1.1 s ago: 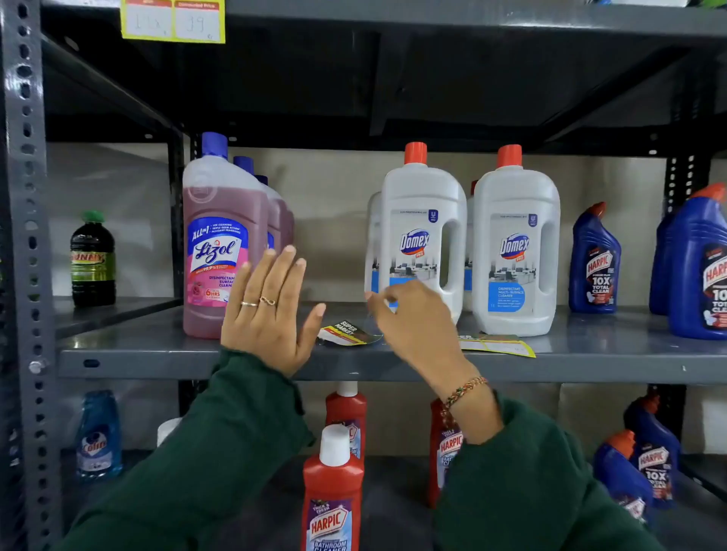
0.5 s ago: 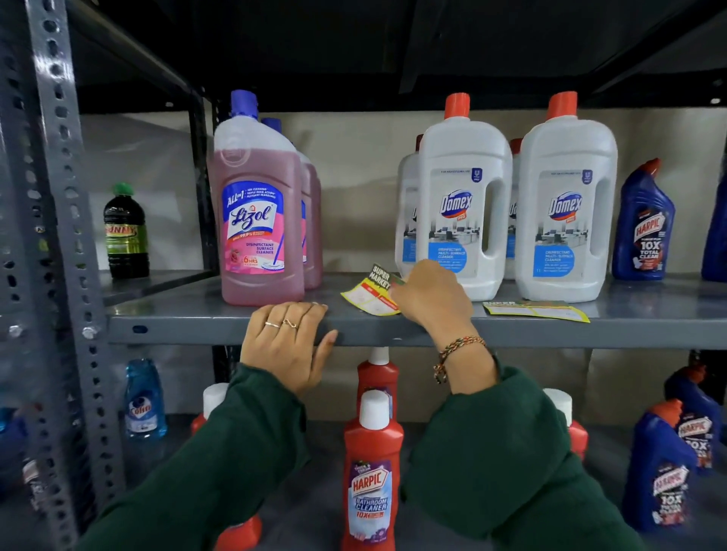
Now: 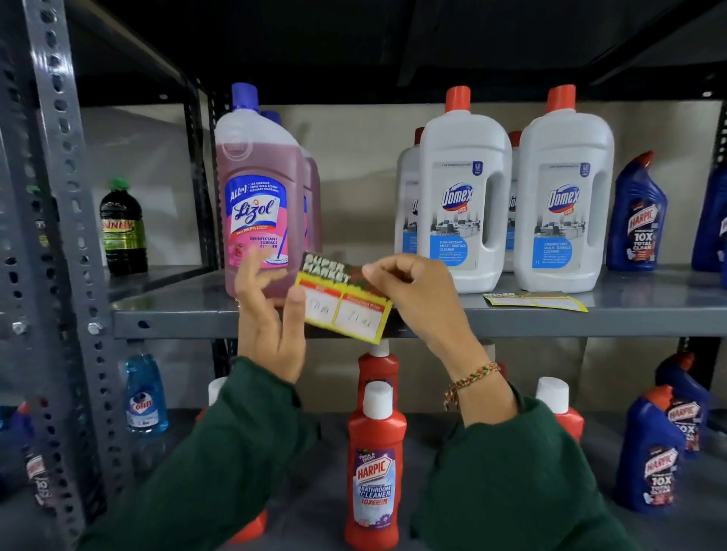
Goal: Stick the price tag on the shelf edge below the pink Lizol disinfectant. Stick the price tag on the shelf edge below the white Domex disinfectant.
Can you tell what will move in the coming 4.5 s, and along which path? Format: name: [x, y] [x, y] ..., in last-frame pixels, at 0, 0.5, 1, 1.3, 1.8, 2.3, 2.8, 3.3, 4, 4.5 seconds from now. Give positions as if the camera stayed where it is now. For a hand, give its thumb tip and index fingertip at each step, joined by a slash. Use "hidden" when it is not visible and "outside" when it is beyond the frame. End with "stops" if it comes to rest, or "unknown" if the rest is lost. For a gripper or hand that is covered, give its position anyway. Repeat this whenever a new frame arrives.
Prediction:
yellow price tag marked 150/75: [343, 299] [313, 355] [314, 357] [313, 351] [313, 347] [312, 345] [294, 344] stops
yellow price tag marked 200/160: [535, 301] [535, 301] [535, 301] [535, 301] [535, 301] [535, 301] [535, 301] [512, 298] [538, 313] [532, 350]
left hand: [300, 282]/[274, 244] [302, 328]/[298, 325] [305, 322]/[297, 326] [304, 313]/[299, 319] [306, 309]/[304, 302] [269, 315]/[284, 298] [427, 297]/[415, 284] [479, 312]/[453, 323] [530, 296]/[515, 284] [531, 313]/[517, 315]
right hand: [361, 274]/[359, 282] [319, 322]/[334, 322] [320, 313]/[344, 319] [317, 305]/[342, 316] [322, 311]/[353, 294] [351, 307]/[353, 288] [498, 276]/[498, 270] [547, 284]/[568, 263] [567, 307]/[570, 293] [546, 315]/[559, 320]

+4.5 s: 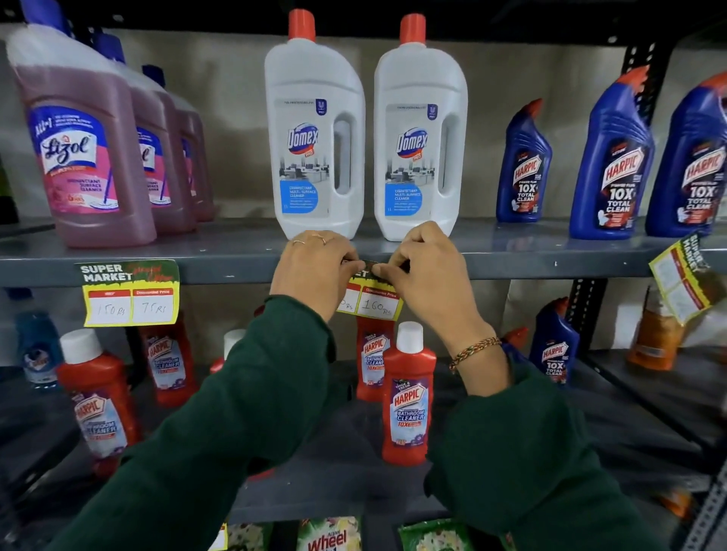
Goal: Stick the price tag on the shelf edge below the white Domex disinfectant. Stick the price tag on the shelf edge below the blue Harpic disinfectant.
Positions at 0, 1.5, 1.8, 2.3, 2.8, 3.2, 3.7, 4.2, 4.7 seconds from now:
yellow price tag marked 200/160: [369, 294] [363, 280] [345, 282] stops
yellow price tag marked 120/100: [685, 279] [685, 279] [685, 279] [678, 266] [675, 275] [694, 286] [707, 276] stops
left hand: [360, 258]/[349, 260] [314, 252]/[345, 223] [478, 221]/[476, 193] [585, 258]/[557, 254] [596, 257]/[560, 258] [579, 256]/[557, 250] [685, 251]/[665, 241] [695, 242]/[671, 246] [670, 246]/[652, 235]
right hand: [375, 261]/[390, 266] [429, 246]/[412, 237] [532, 241]/[520, 227] [679, 268]/[717, 244] [698, 267]/[702, 259] [699, 269]/outside [707, 254]/[704, 247] [698, 244]/[721, 224] outside

